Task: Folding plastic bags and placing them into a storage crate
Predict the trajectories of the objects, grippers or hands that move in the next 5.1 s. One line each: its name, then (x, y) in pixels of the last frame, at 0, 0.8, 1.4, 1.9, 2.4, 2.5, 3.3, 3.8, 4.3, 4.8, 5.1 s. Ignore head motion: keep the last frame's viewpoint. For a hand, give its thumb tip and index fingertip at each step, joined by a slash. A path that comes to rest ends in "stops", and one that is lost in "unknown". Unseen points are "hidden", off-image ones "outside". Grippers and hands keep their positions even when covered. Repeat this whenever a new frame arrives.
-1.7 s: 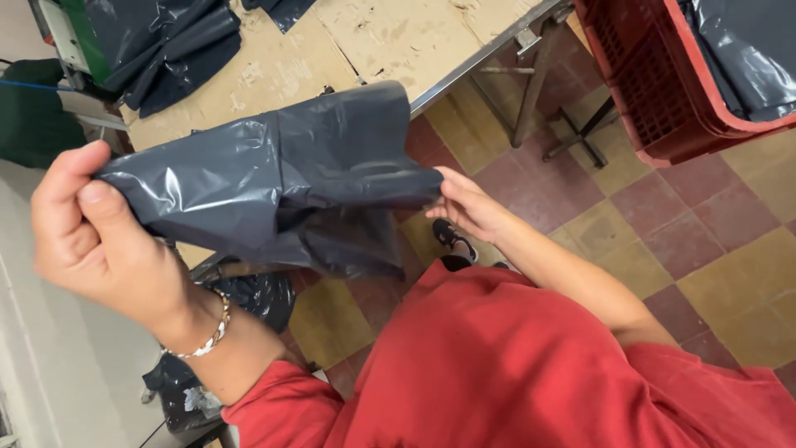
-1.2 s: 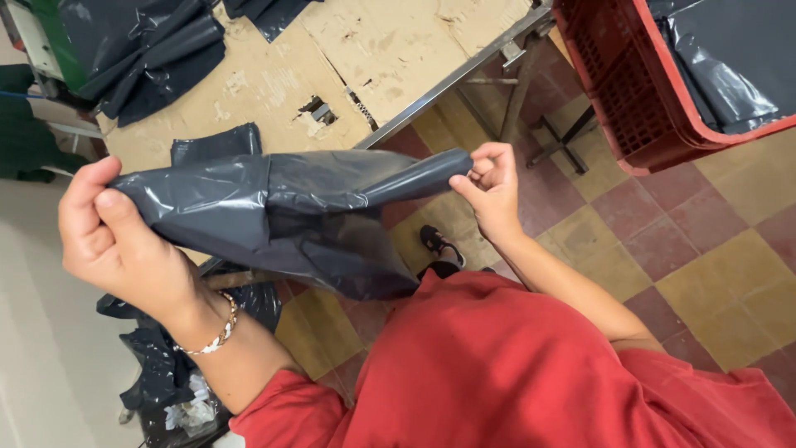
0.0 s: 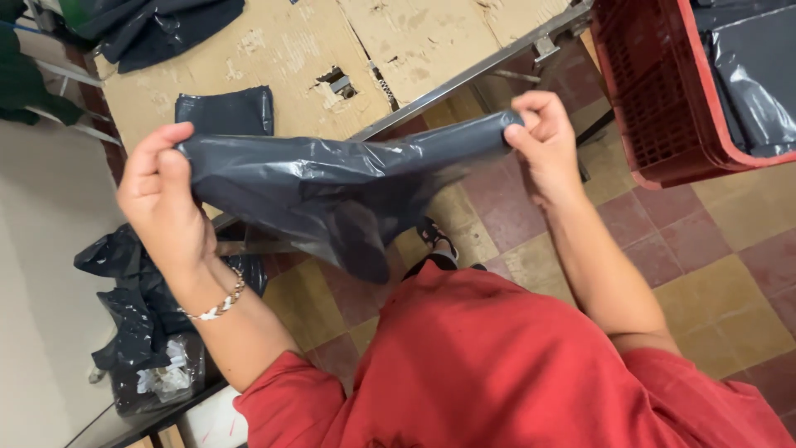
black plastic bag: (348, 187) outside outside (354, 21) (362, 36) (362, 33) (365, 40) (362, 33) (362, 19) (385, 54) (381, 45)
left hand: (181, 156)/(183, 131) outside (273, 89)/(271, 88) (354, 79)/(339, 58) (390, 46)/(378, 19) (389, 43)/(379, 19) (380, 36)/(375, 26) (370, 12)/(374, 6) (269, 37)/(301, 29) (309, 95)/(290, 83) (360, 133)/(354, 129)

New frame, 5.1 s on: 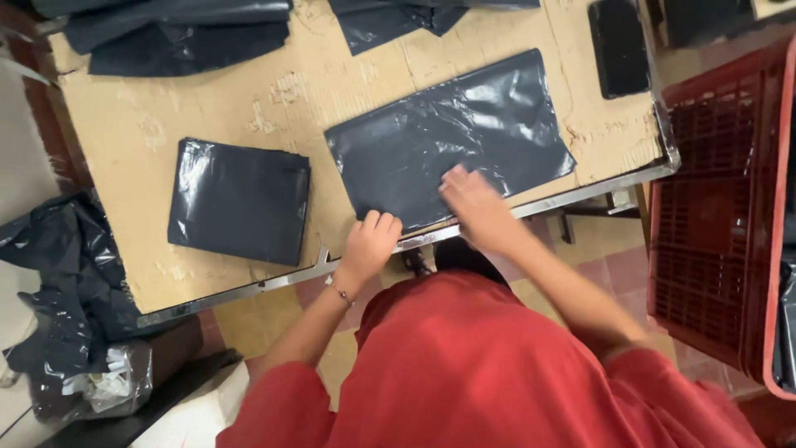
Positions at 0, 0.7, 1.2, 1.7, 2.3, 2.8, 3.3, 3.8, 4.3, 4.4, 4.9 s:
black plastic bag: (450, 143) (488, 139) (502, 137) (286, 153) (255, 193) (345, 218) outside hidden hidden hidden hidden
folded black plastic bag: (240, 200) (240, 200) (240, 200) (240, 200) (256, 200) (339, 225) outside hidden hidden hidden hidden
black plastic bag: (174, 32) (174, 32) (174, 32) (174, 32) (174, 32) (174, 32) (174, 32) (174, 32) outside outside (103, 81)
left hand: (404, 234)/(397, 225) (430, 115)/(420, 129) (464, 107)/(447, 94) (206, 181)/(186, 189) (206, 169)/(191, 172) (329, 235)/(321, 219) (477, 189)/(480, 183) (348, 207)/(347, 205) (217, 238)/(221, 239) (224, 219)/(230, 218) (218, 165)/(211, 150)
right hand: (468, 212)/(447, 186) (527, 184)/(513, 182) (535, 184)/(537, 184) (365, 177)/(366, 167) (305, 216)/(313, 196) (399, 210)/(388, 186) outside (438, 99)/(449, 71) (227, 4)/outside outside (242, 49)/(261, 57)

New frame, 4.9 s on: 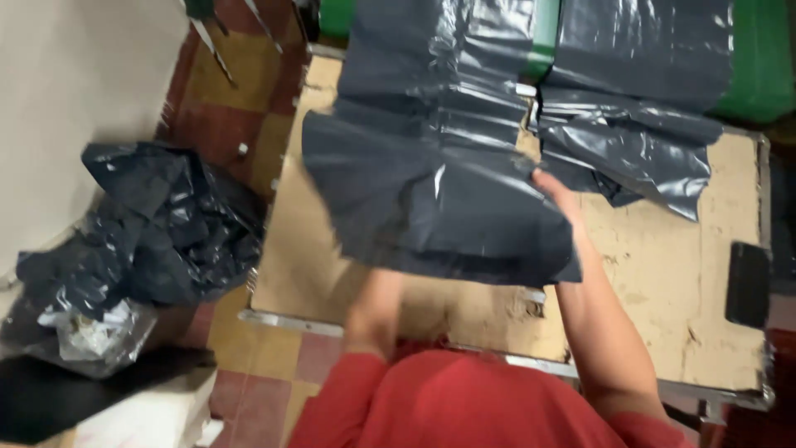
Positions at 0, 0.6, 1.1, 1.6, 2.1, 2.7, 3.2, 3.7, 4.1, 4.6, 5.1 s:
black plastic bag: (435, 162) (422, 236) (412, 257) (411, 241) (426, 340) (432, 208) (438, 194) (437, 198) (438, 237) (426, 250) (419, 261)
left hand: (397, 225)/(398, 210) (277, 251)/(277, 249) (290, 273)/(286, 277) (312, 277)/(293, 272) outside (341, 149)/(325, 147) (354, 166)/(338, 155) (447, 224)/(444, 208) (345, 165)/(395, 175) (352, 198)/(345, 187) (435, 240)/(429, 208)
right hand: (521, 179)/(517, 185) (494, 288)/(496, 272) (473, 278)/(476, 274) (483, 288)/(487, 288) outside/(630, 422) (513, 173)/(520, 178) (518, 165)/(534, 149) (479, 135)/(491, 97) (494, 196)/(494, 182) (496, 291)/(495, 281) (413, 238)/(425, 207)

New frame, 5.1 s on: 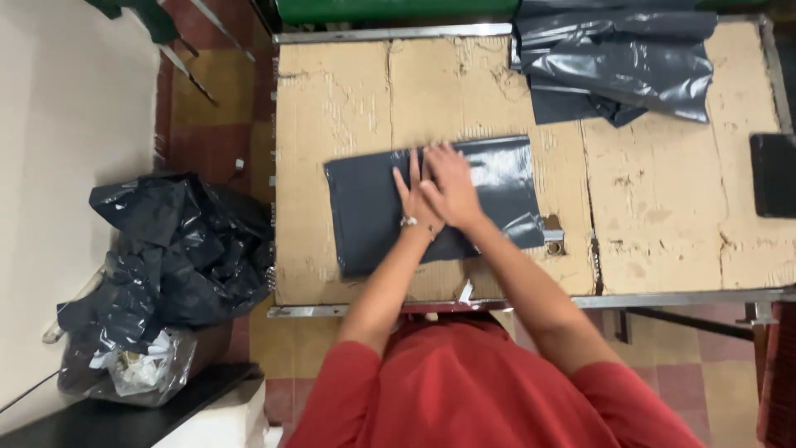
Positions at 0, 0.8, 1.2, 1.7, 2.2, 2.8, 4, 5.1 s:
black plastic bag: (433, 205) (427, 237) (462, 214) (386, 203) (402, 196) stops
black plastic bag: (616, 62) (616, 62) (616, 62) (616, 62) (617, 16) (649, 15) (622, 180) (626, 168)
left hand: (445, 189)/(432, 158) (438, 296)/(429, 293) (394, 199)/(387, 198) (338, 179)/(325, 178) (555, 167)/(551, 160) (637, 212)/(630, 207) (545, 193)/(522, 186) (503, 198)/(495, 195)
right hand: (422, 188)/(427, 154) (436, 309)/(423, 289) (497, 244)/(484, 247) (607, 177)/(606, 175) (687, 63)/(700, 64) (648, 115)/(644, 116) (608, 193)/(622, 177) (640, 215)/(642, 211)

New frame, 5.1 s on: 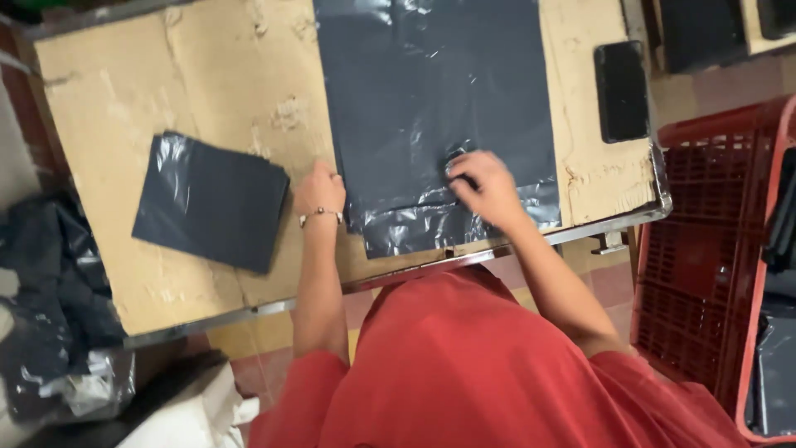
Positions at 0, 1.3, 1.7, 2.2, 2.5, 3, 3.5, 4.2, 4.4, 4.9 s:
black plastic bag: (442, 124) (449, 96) (463, 113) (485, 352) (440, 116) (427, 85) (435, 87) (442, 74) (440, 77) (443, 130)
left hand: (341, 174)/(333, 172) (421, 255)/(400, 195) (337, 243)/(347, 229) outside (258, 56)/(268, 40) (331, 106)/(322, 109) (436, 99)/(415, 65) (449, 105)/(436, 71) (446, 108)/(434, 77) (347, 103)/(360, 92)
right hand: (454, 179)/(454, 174) (530, 103)/(552, 66) (585, 108)/(582, 90) (692, 306)/(687, 294) (629, 55)/(635, 54) (506, 17)/(520, 9) (494, 26)/(528, 1) (492, 9)/(515, 17) (488, 7)/(499, 1) (529, 113)/(526, 105)

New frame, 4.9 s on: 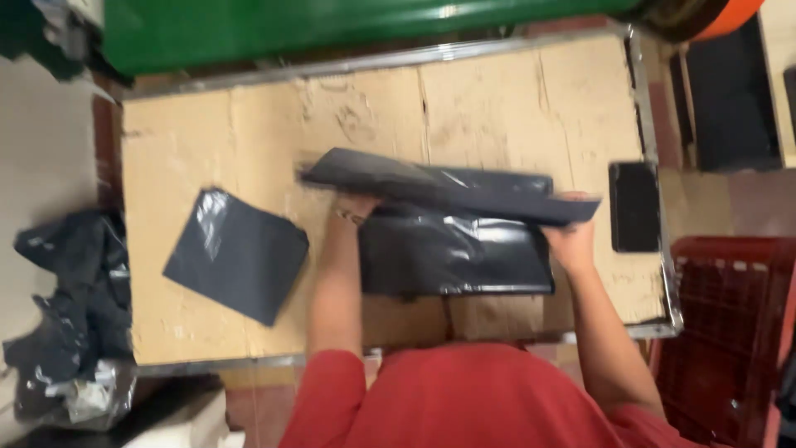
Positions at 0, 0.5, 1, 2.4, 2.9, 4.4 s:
black plastic bag: (454, 218) (438, 243) (449, 238) (495, 252) (510, 256) (225, 264)
left hand: (372, 176)/(386, 168) (338, 246)/(319, 216) (356, 250)/(369, 236) (447, 222)/(444, 236) (479, 224)/(464, 211) (210, 246)/(179, 224)
right hand: (536, 215)/(534, 208) (526, 284)/(520, 245) (542, 260)/(541, 242) (512, 309)/(506, 302) (542, 293)/(526, 292) (251, 299)/(243, 275)

